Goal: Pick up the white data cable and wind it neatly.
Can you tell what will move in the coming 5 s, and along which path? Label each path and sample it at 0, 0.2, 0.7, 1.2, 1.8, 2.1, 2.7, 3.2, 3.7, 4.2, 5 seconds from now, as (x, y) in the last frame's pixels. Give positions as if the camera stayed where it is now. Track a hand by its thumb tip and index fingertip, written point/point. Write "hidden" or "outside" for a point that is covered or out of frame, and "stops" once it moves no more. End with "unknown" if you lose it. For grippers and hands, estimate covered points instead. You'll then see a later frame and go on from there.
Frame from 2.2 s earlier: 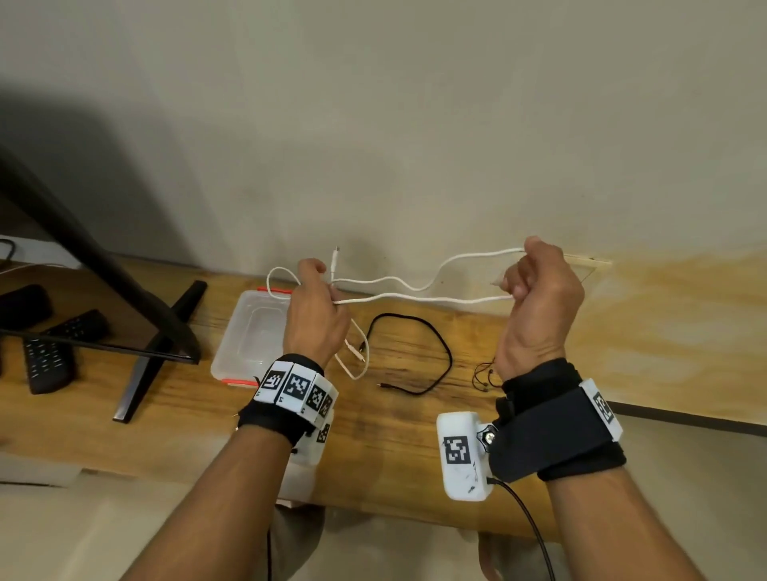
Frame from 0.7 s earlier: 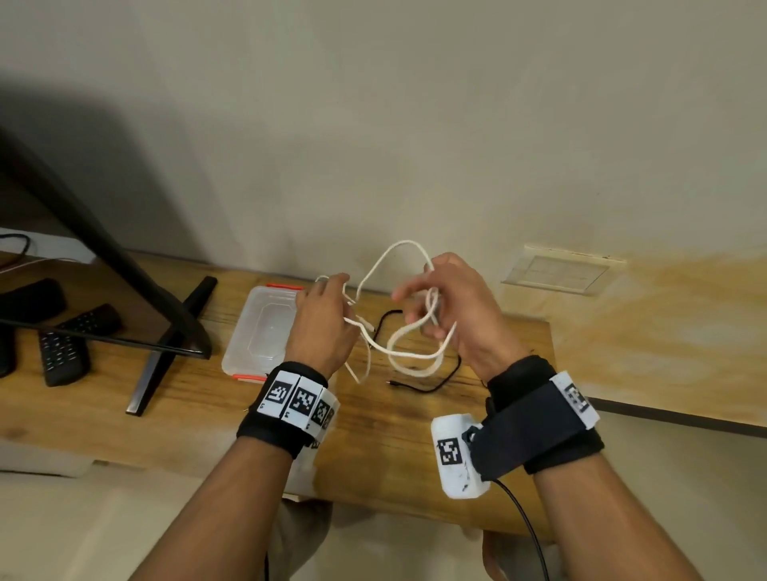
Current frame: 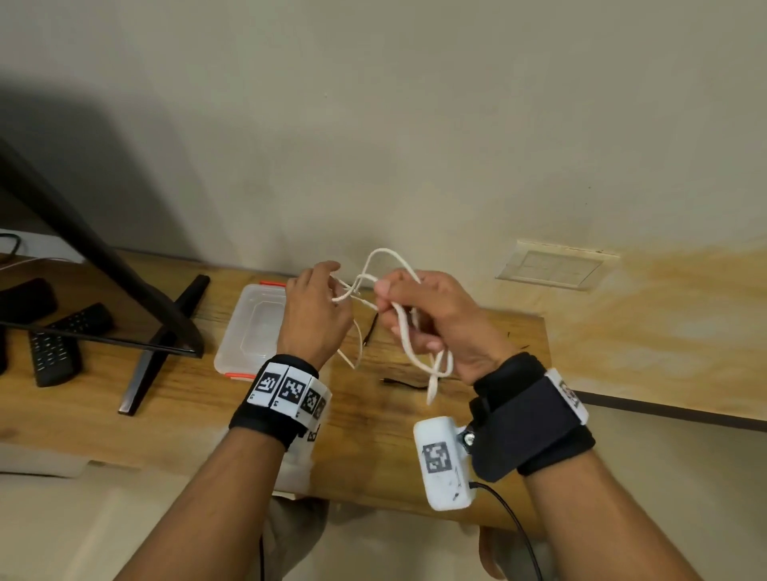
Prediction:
white data cable: (405, 323) (470, 289) (512, 303) (443, 345) (391, 363) (410, 366) (399, 350) (438, 307) (434, 315) (402, 287) (420, 313)
left hand: (342, 292)/(339, 268) (332, 286)/(341, 277) (430, 329)/(421, 292) (355, 284)/(368, 285) (347, 289)/(351, 307) (352, 298)/(353, 320) (388, 297)/(401, 276) (420, 307)/(441, 330) (429, 326)/(444, 322) (407, 291)/(414, 260) (416, 316)/(426, 335)
right hand: (377, 289)/(383, 310) (448, 263)/(459, 288) (479, 264)/(501, 289) (432, 394)/(436, 414) (417, 416)/(424, 403) (399, 418)/(425, 311) (397, 360)/(400, 370) (449, 302)/(444, 302) (443, 306)/(425, 298) (409, 324)/(389, 336) (428, 309)/(428, 309)

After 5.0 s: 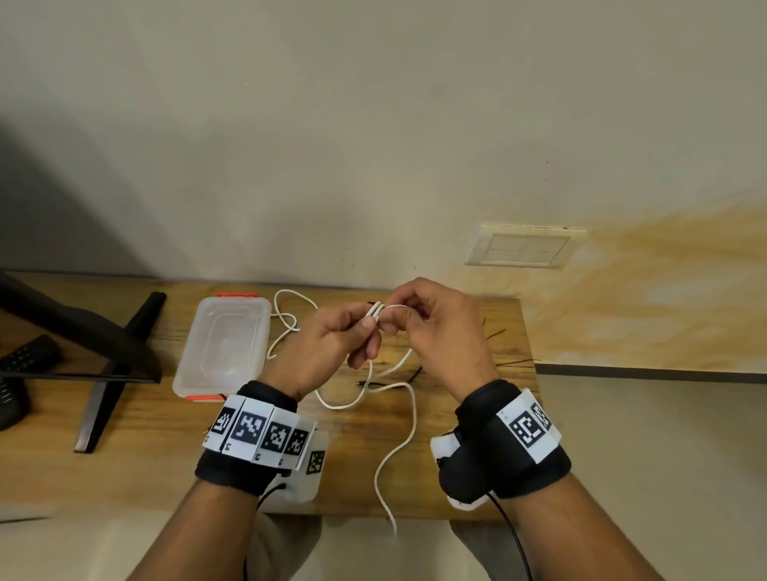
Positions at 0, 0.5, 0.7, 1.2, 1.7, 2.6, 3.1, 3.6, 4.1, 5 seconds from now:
white data cable: (379, 314) (378, 305) (375, 297) (362, 292) (394, 312) (380, 290) (369, 296) (380, 307) (389, 314) (369, 299)
left hand: (375, 317)/(387, 336) (374, 305)/(402, 315) (370, 299)/(399, 297) (372, 303)/(377, 276) (397, 315)/(416, 326) (385, 295)/(405, 283) (382, 300)/(388, 277) (384, 307)/(403, 312) (399, 320)/(410, 335) (383, 312)/(388, 295)
right hand: (387, 309)/(386, 309) (396, 294)/(389, 293) (395, 302)/(383, 298) (382, 353)/(375, 364) (416, 308)/(409, 301) (397, 324)/(378, 327) (372, 373)/(375, 394) (401, 329)/(398, 336) (414, 305)/(411, 302) (388, 348)/(379, 354)

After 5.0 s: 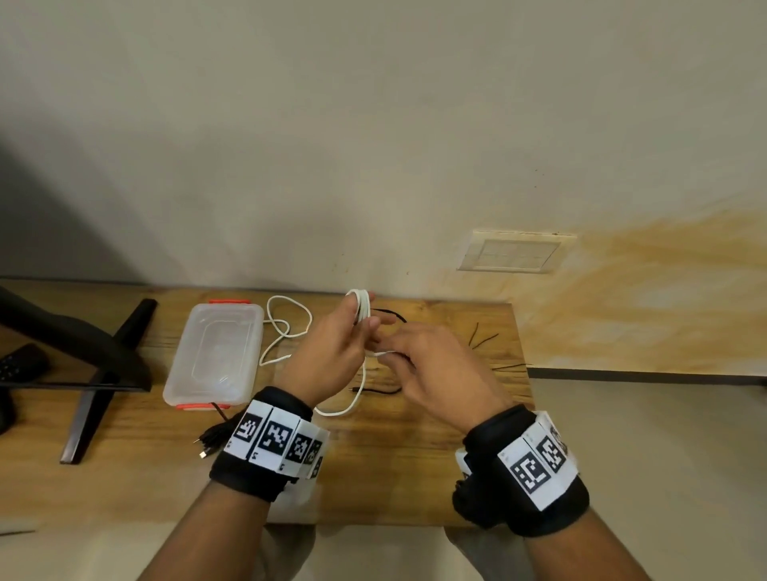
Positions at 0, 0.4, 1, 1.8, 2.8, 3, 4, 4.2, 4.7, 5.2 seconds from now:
white data cable: (361, 305) (383, 319) (379, 307) (385, 301) (377, 323) (381, 330) (388, 320) (389, 317) (381, 336) (370, 339)
left hand: (374, 318)/(380, 301) (392, 323)/(411, 331) (382, 312)/(400, 318) (376, 293)/(382, 329) (365, 285)/(383, 321) (375, 290)/(385, 325) (380, 281)/(386, 339) (378, 286)/(388, 344) (372, 293)/(375, 317) (354, 280)/(374, 358)
right hand: (380, 354)/(371, 360) (419, 311)/(403, 301) (397, 310)/(376, 297) (390, 303)/(370, 295) (387, 305)/(387, 298) (391, 307)/(387, 303) (392, 309)/(381, 289) (386, 309)/(375, 292) (385, 315)/(365, 303) (374, 332)/(365, 302)

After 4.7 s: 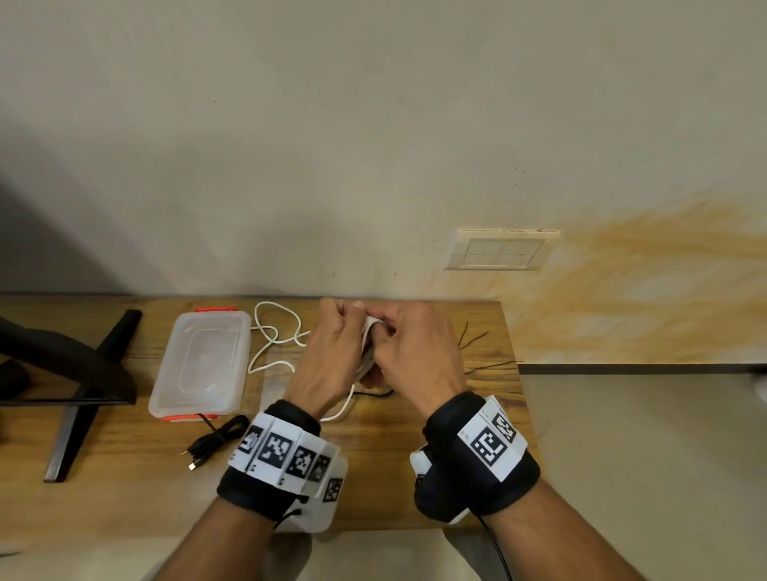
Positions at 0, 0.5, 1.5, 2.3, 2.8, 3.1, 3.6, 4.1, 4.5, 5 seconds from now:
white data cable: (368, 339) (356, 343) (371, 335) (370, 346) (368, 342) (390, 321) (396, 327) (399, 328) (379, 324) (377, 324)
black twist tie: (489, 367) (489, 367) (489, 367) (489, 367) (489, 367) (489, 367) (489, 367) (489, 367) (489, 367) (467, 374)
left hand: (357, 296)/(361, 320) (338, 284)/(360, 362) (349, 313)/(365, 345) (355, 293)/(377, 330) (373, 299)/(377, 342) (392, 323)/(398, 328) (404, 336)/(420, 323) (396, 321)/(424, 327) (361, 312)/(388, 328) (356, 308)/(384, 305)
right hand: (370, 317)/(350, 306) (360, 335)/(350, 306) (373, 333)/(370, 344) (370, 346)/(363, 345) (376, 331)/(378, 358) (399, 321)/(383, 327) (408, 321)/(389, 322) (417, 323)/(411, 310) (484, 364)/(472, 358) (489, 362)/(480, 359)

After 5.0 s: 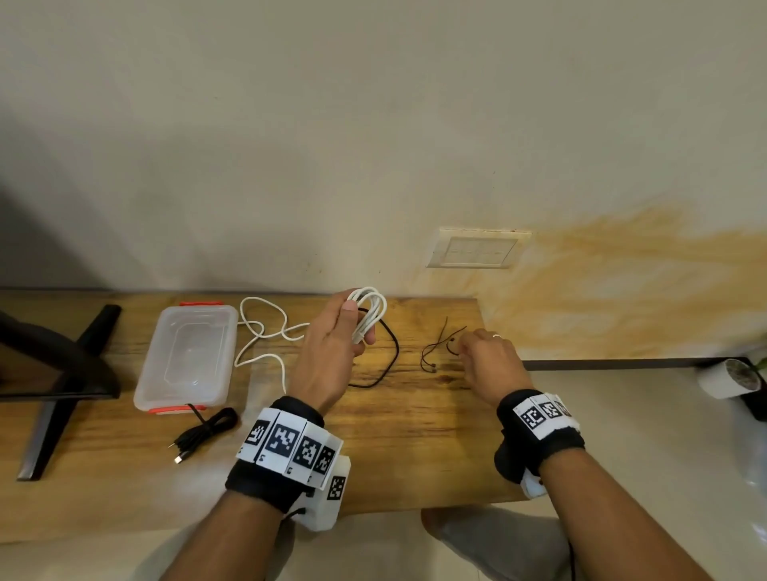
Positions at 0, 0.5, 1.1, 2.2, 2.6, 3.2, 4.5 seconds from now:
white data cable: (368, 313) (385, 326) (386, 334) (377, 320) (366, 319) (365, 318) (361, 325)
black twist tie: (455, 349) (428, 331) (413, 340) (383, 306) (364, 303) stops
left hand: (348, 297)/(374, 295) (367, 311)/(367, 318) (372, 319)/(371, 317) (371, 315)/(364, 311) (355, 309)/(348, 311) (359, 305)/(350, 316) (353, 302)/(348, 317)
right hand: (468, 353)/(459, 350) (412, 325)/(416, 315) (389, 347)/(379, 317) (381, 325)/(385, 332) (371, 343)/(369, 342) (369, 323)/(367, 313) (367, 323)/(366, 318)

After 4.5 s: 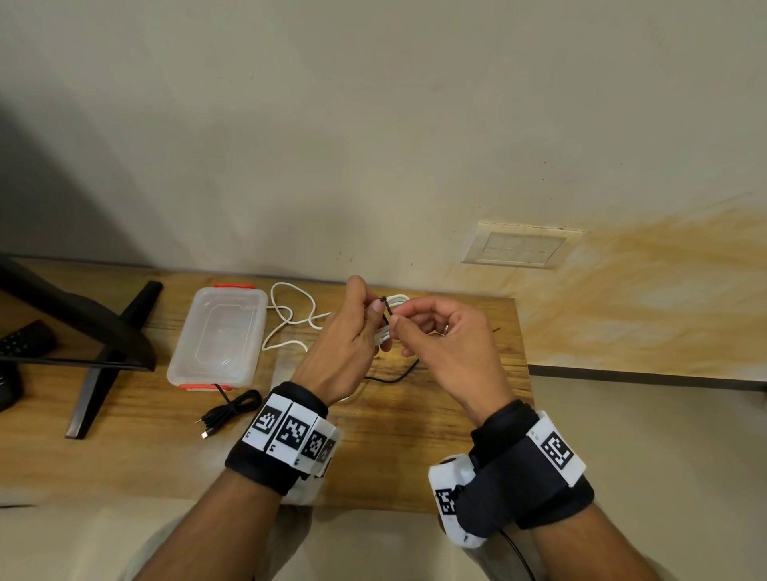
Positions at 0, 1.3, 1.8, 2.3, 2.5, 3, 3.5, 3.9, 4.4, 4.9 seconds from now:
white data cable: (388, 321) (389, 319) (390, 320) (392, 337) (395, 337) (381, 329) (366, 329) (380, 305) (396, 316) (380, 329)
black twist tie: (387, 309) (388, 308) (389, 309) (394, 304) (399, 315) (383, 326) (374, 329) (388, 325) (382, 330) (395, 330)
left hand: (381, 297)/(375, 312) (381, 296)/(375, 311) (381, 298)/(377, 311) (390, 308)/(382, 319) (396, 319)/(389, 327) (374, 306)/(387, 332) (352, 289)/(386, 329) (381, 309)/(387, 313) (395, 323)/(402, 326) (388, 321)/(397, 320)
right hand: (394, 320)/(394, 314) (395, 321)/(395, 314) (394, 323)/(395, 316) (395, 315)/(399, 301) (397, 319)/(395, 306) (414, 338)/(395, 335) (415, 342)/(390, 323) (401, 324)/(402, 323) (402, 339)/(392, 349) (412, 333)/(390, 331)

